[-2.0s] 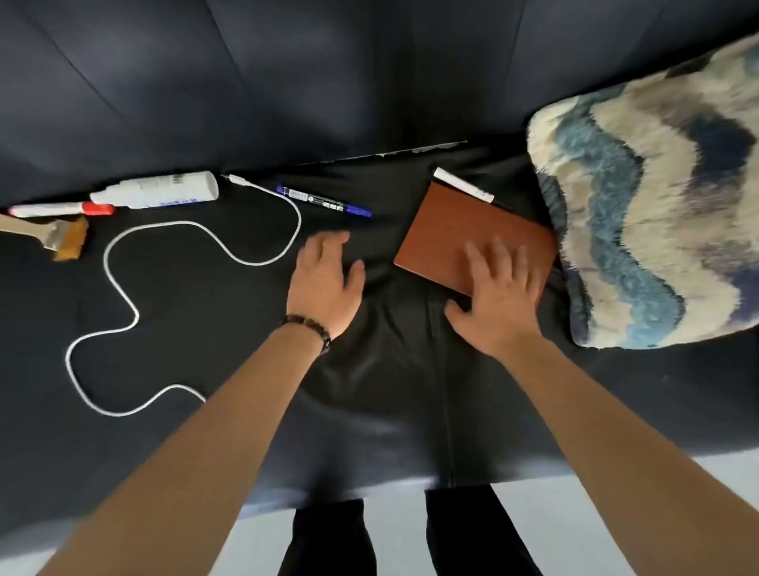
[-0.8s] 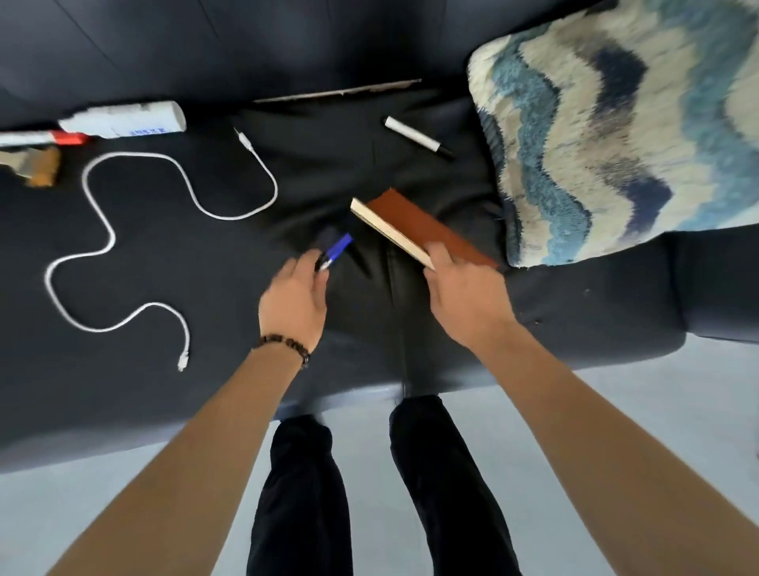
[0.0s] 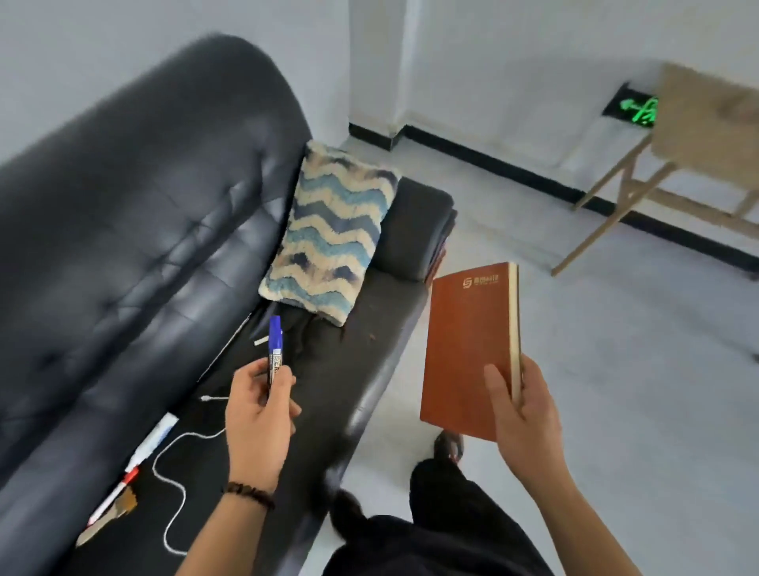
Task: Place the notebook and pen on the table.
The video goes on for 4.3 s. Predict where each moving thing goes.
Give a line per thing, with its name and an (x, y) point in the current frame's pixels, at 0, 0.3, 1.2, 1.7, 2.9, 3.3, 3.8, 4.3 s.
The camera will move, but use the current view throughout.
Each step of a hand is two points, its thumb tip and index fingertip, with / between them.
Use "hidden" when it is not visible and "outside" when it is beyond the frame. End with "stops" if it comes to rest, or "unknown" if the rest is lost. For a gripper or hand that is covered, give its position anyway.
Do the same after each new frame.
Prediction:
brown notebook: (472, 350) (712, 430) outside outside outside outside stops
blue marker pen: (275, 354) (538, 358) outside outside outside outside outside outside
left hand: (284, 368)/(280, 364) (491, 365)/(494, 356) outside outside outside outside outside outside
right hand: (494, 366)/(499, 356) (710, 449)/(717, 453) outside outside outside outside outside outside

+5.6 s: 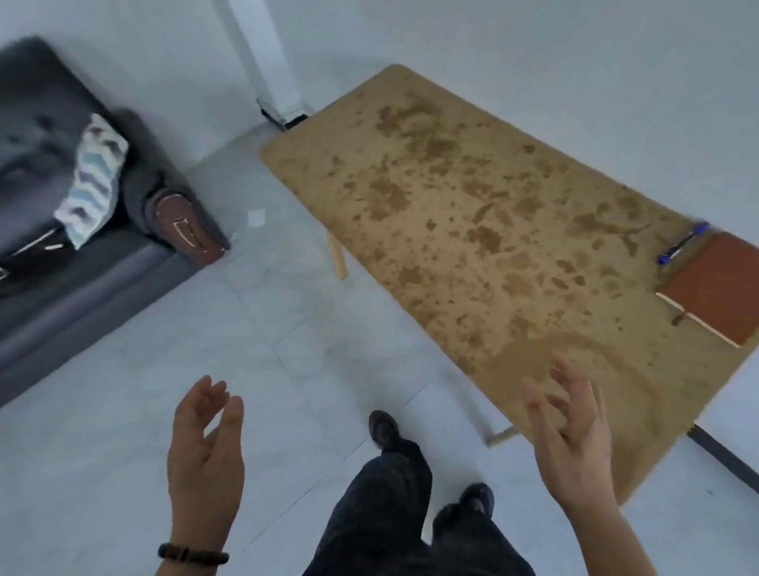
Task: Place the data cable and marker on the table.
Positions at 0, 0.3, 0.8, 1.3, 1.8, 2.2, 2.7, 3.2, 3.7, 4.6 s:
white marker with black cap: hidden (57, 244) (57, 244) (57, 244) (57, 244) (57, 244) (57, 244) (57, 244) (52, 258) outside
left hand: (236, 398)/(216, 374) (14, 545)/outside outside outside outside outside outside outside outside outside
right hand: (531, 390)/(546, 353) (318, 383)/(348, 344) (18, 436)/(41, 390) outside outside outside outside (15, 242)/(23, 233) (46, 259)/(54, 254) outside

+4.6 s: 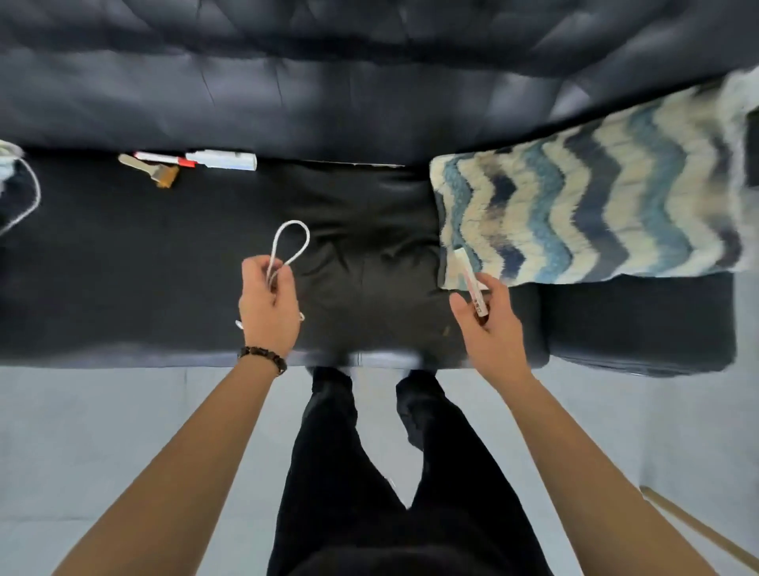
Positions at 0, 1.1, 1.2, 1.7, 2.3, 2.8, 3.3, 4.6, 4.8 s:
white marker with black cap: (472, 285) outside outside outside outside outside outside outside outside
white data cable: (282, 255) outside outside outside outside hidden outside outside outside
right hand: (455, 296)/(472, 276) outside outside outside outside outside outside outside outside

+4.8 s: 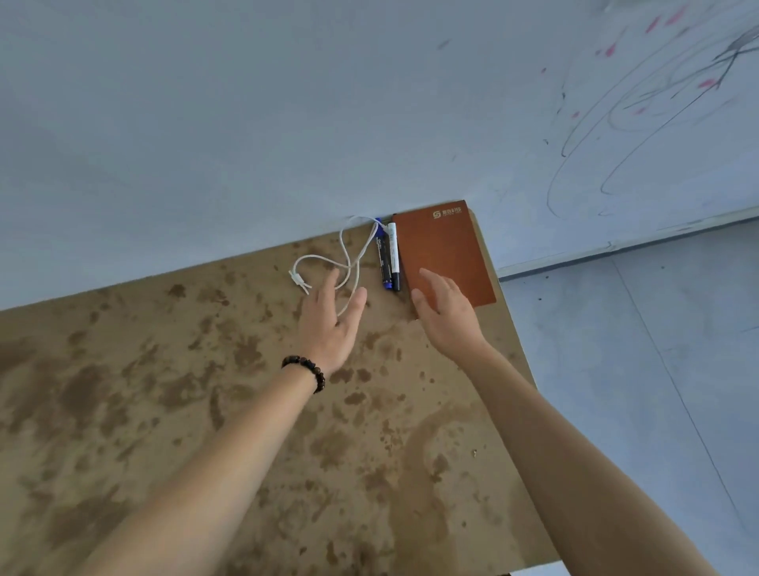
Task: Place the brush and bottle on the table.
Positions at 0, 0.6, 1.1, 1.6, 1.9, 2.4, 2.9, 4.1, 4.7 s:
left hand: (362, 288)/(340, 271) outside unknown
right hand: (417, 288)/(425, 268) outside/(470, 515) outside unknown

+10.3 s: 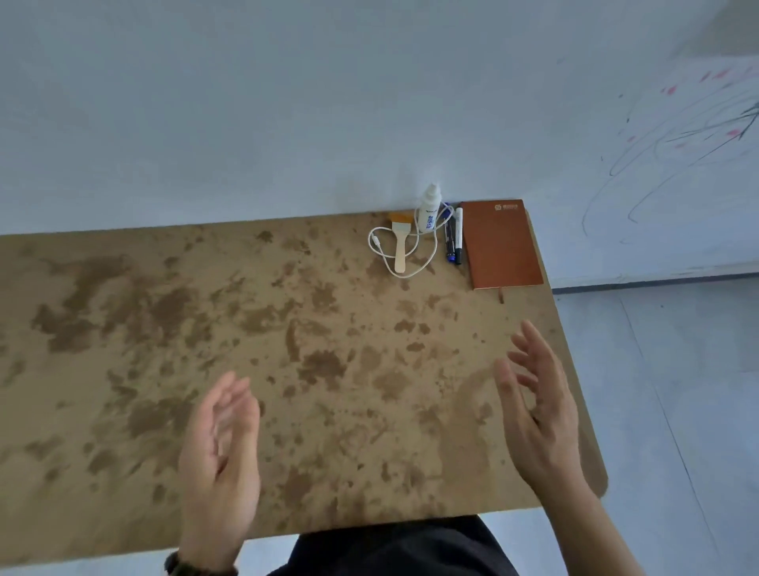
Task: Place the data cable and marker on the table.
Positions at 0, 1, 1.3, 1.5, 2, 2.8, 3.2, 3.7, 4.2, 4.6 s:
right hand: (504, 365)/(522, 322) outside outside unknown

